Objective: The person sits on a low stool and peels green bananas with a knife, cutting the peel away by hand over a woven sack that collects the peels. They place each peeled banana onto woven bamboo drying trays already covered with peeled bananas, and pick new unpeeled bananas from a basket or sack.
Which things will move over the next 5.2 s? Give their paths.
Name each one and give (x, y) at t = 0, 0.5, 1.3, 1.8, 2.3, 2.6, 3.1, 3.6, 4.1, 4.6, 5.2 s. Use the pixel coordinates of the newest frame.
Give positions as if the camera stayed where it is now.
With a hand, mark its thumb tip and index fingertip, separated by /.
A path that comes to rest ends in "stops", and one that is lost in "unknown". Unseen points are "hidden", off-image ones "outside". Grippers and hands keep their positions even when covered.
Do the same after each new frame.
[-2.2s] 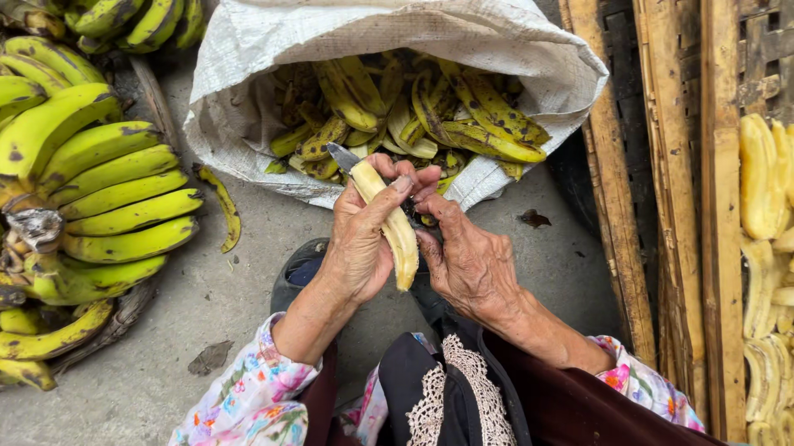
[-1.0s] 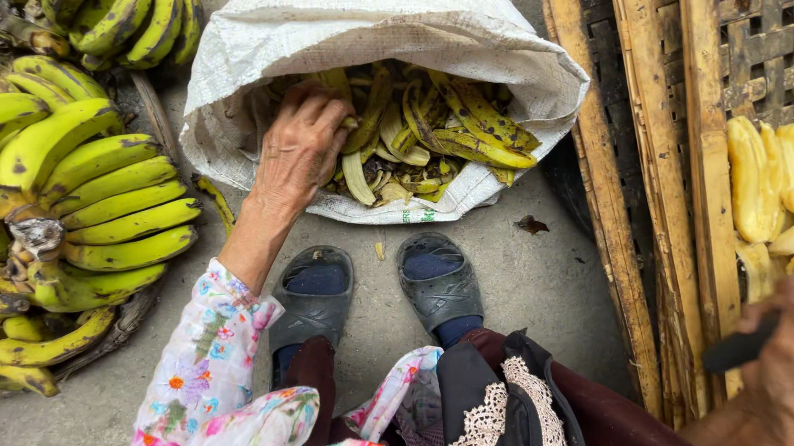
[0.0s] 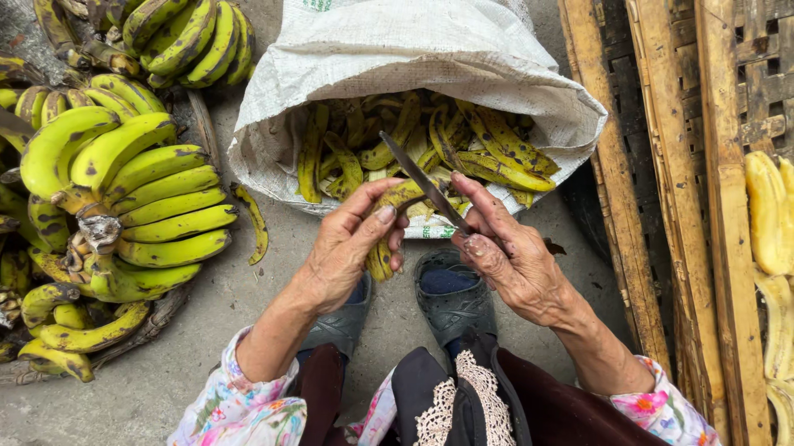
dark-handled knife: (444, 204) (438, 199) (617, 198) (419, 222) (462, 192) (498, 164) (445, 203) (572, 171) (394, 248) (382, 271) (381, 252)
small banana: (391, 211) (414, 229) (287, 168) (395, 227) (394, 232) (394, 239) (386, 231) (368, 253) (312, 201) (321, 212) (373, 240)
banana peel: hidden hidden hidden hidden hidden (421, 219) (402, 232) (469, 202) (418, 166) stops
left hand: (387, 212)/(403, 184) (424, 253)/(423, 211) (260, 174)/(287, 158) (384, 221)/(386, 203) (414, 252)/(385, 204) (404, 247)/(395, 187) (402, 235)/(379, 180) (379, 248)/(381, 187) (263, 160)/(278, 142) (264, 172)/(284, 154) (330, 187)/(354, 185)
right hand: (472, 246)/(463, 187) (462, 242)/(451, 206) (561, 251)/(537, 224) (431, 244)/(419, 227) (431, 236)/(439, 223) (454, 215)/(458, 210) (419, 265)/(430, 233) (494, 219)/(517, 197) (436, 282)/(417, 247) (416, 293)/(401, 268) (416, 280)/(417, 251)

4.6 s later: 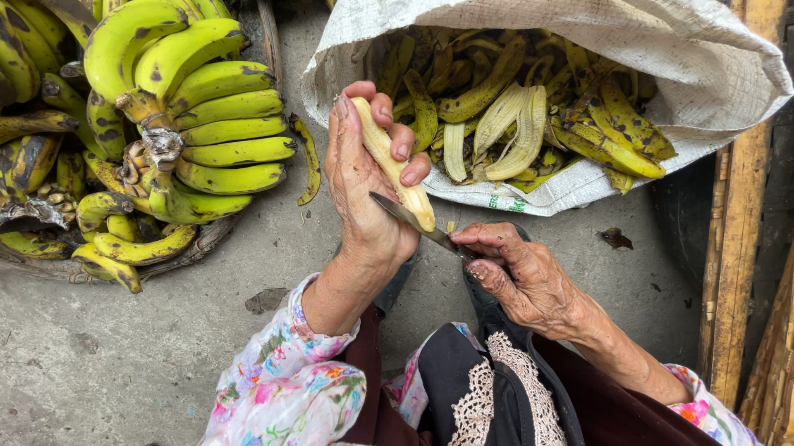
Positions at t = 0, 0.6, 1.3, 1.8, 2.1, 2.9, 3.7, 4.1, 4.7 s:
dark-handled knife: (440, 238) (439, 217) (446, 194) (545, 171) (558, 171) hidden (528, 183) (526, 193) (538, 200)
small banana: (393, 165) (444, 204) (456, 214) (467, 216) (533, 245) hidden hidden hidden hidden
small banana: hidden hidden hidden hidden hidden hidden (497, 195) (495, 203) (471, 217)
left hand: (339, 108)/(363, 90) (408, 137)/(434, 139) (421, 153)/(448, 155) (485, 180)/(486, 151) (513, 204)/(522, 164) (474, 114)/(477, 55) (488, 196)/(507, 173) (498, 217)/(510, 185) (504, 235)/(481, 198)
right hand: (475, 268)/(461, 239) (472, 253)/(479, 223) (475, 230)/(480, 206) (510, 222)/(542, 181) (532, 241)/(542, 203) (586, 363)/(569, 324) (568, 238)/(555, 167) (561, 241)/(543, 184) (566, 249)/(530, 208)

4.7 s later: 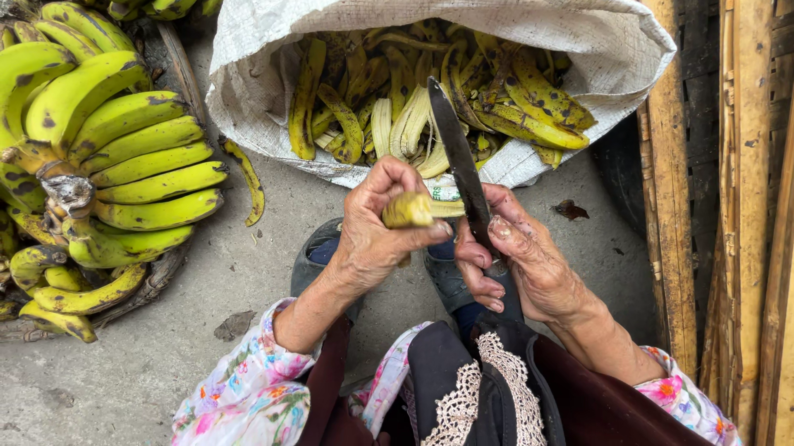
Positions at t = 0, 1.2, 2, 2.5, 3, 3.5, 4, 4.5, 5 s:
dark-handled knife: (469, 186) (501, 146) (489, 168) (520, 162) (579, 103) (398, 209) (405, 218) (415, 217) (409, 205)
small banana: (409, 212) (443, 208) (399, 186) (421, 209) (377, 180) (343, 151) (372, 174) (407, 198) (420, 216)
banana peel: hidden hidden (449, 203) (446, 204) (587, 92) (507, 91) stops
left hand: (444, 225)/(418, 192) (445, 232)/(437, 195) (395, 182)/(388, 134) (443, 237)/(430, 149) (353, 141)/(367, 106) (281, 109)/(309, 89) (318, 125)/(351, 116) (362, 139)/(393, 149) (393, 158)/(421, 168)
right hand: (500, 230)/(466, 194) (464, 200)/(460, 192) (452, 233)/(462, 202) (463, 219)/(473, 206) (571, 151)/(615, 100) (451, 253)/(438, 222) (448, 248)/(443, 220) (449, 239)/(449, 213) (445, 234)/(453, 204)

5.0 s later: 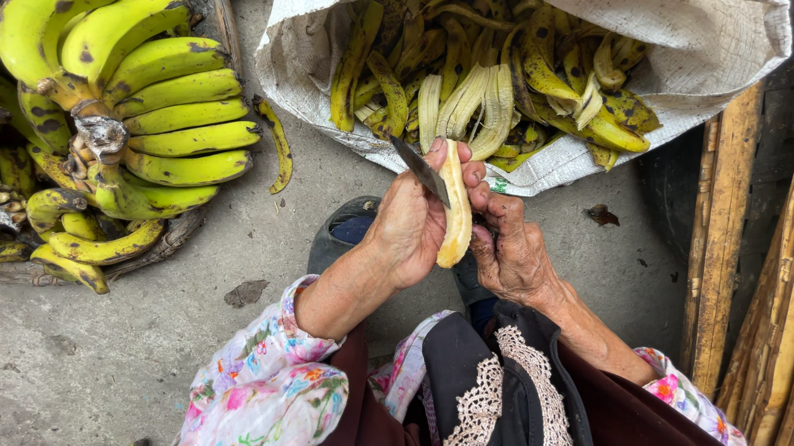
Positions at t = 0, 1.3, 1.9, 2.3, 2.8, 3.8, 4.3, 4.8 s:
dark-handled knife: (440, 192) (577, 196) (539, 162) (512, 137) (474, 102) outside (520, 58) (547, 72)
small banana: (457, 204) (477, 214) hidden hidden hidden hidden hidden hidden
white woven sack: (519, 68) (519, 68) (519, 68) (519, 68) (519, 68) (524, 40) (511, 31) (511, 31)
banana peel: (478, 109) (478, 109) (481, 128) hidden hidden hidden hidden hidden
left hand: (436, 140)/(463, 155) (493, 177)/(504, 159) (440, 153)/(470, 104) (382, 104)/(429, 36) (390, 96)/(421, 45) (439, 90)/outside (185, 135)/(130, 101) (108, 217)/(20, 188)
right hand: (474, 226)/(487, 196) (518, 228)/(528, 200) (625, 340)/(641, 306) (668, 321)/(693, 297) (499, 131)/(496, 71) outside (576, 84)/(534, 16) (565, 124)/(558, 78)

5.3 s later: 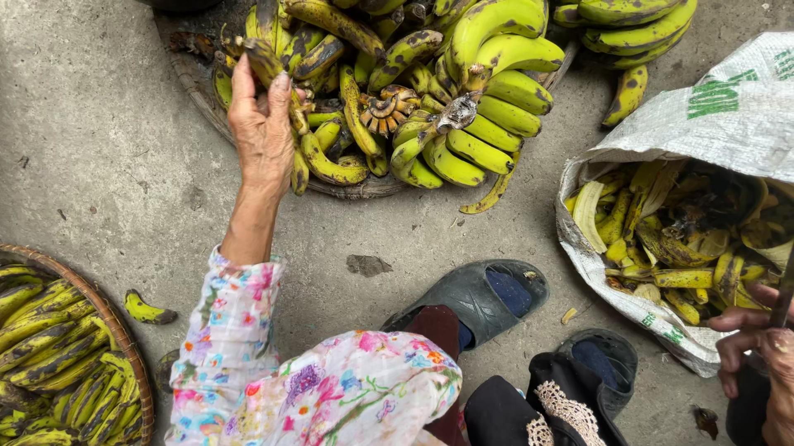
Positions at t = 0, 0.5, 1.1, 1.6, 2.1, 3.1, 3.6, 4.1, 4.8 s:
dark-handled knife: (779, 316) (730, 310) (738, 320) (645, 305) (647, 317) (695, 327) (712, 320) outside (621, 332)
small banana: hidden hidden (295, 78) (593, 289) (635, 320) (657, 291) (644, 324) (678, 335) (641, 246)
banana peel: hidden hidden hidden hidden hidden hidden (683, 322) (759, 341) outside
left hand: (309, 53)/(277, 6) (375, 143)/(361, 73) (337, 114)/(314, 38) (617, 297)/(632, 270) (645, 347)/(658, 314) (658, 281)/(655, 256) (676, 340)/(677, 295) (691, 336)/(712, 280) (632, 185)/(651, 170)
right hand: (738, 324)/(733, 293) (709, 332)/(723, 304) (741, 340)/(721, 300) (663, 348)/(682, 282) (664, 366)/(674, 316) (668, 349)/(699, 313) (668, 335)/(668, 329) outside/(778, 346) (645, 393)/(636, 353)

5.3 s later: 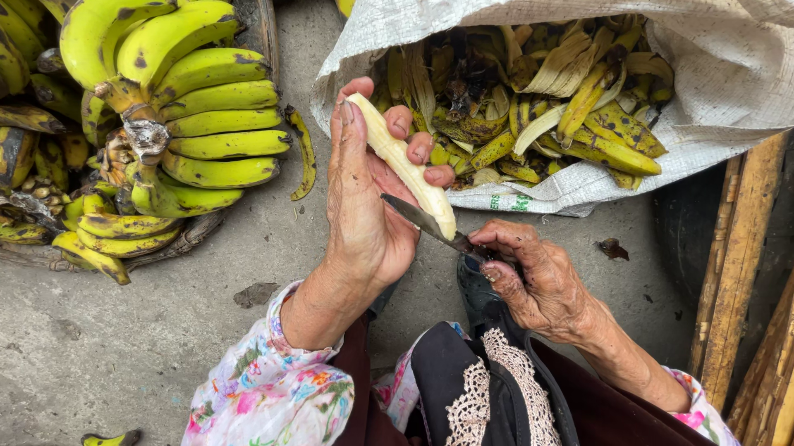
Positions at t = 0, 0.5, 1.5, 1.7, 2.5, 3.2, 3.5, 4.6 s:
dark-handled knife: (449, 238) (441, 223) (490, 220) (504, 196) (578, 204) (633, 210) (672, 216) (636, 208)
small banana: (406, 167) (445, 204) (441, 231) (464, 243) hidden hidden hidden hidden
bunch of green bananas: (180, 111) (180, 111) (180, 111) (180, 111) (180, 111) (198, 103) (281, 161) (506, 89)
left hand: (346, 111)/(368, 88) (401, 140)/(429, 128) (455, 197)/(461, 163) (485, 190)/(494, 181) (353, 144)/(329, 106) (166, 112)/(109, 111) (242, 175)/(196, 155) (243, 107)/(225, 54)
right hand: (487, 269)/(483, 235) (476, 251)/(480, 222) (480, 238)/(509, 203) (479, 264)/(526, 210) outside (610, 240)/(625, 211) (638, 241)/(654, 216) (609, 231)/(626, 204)

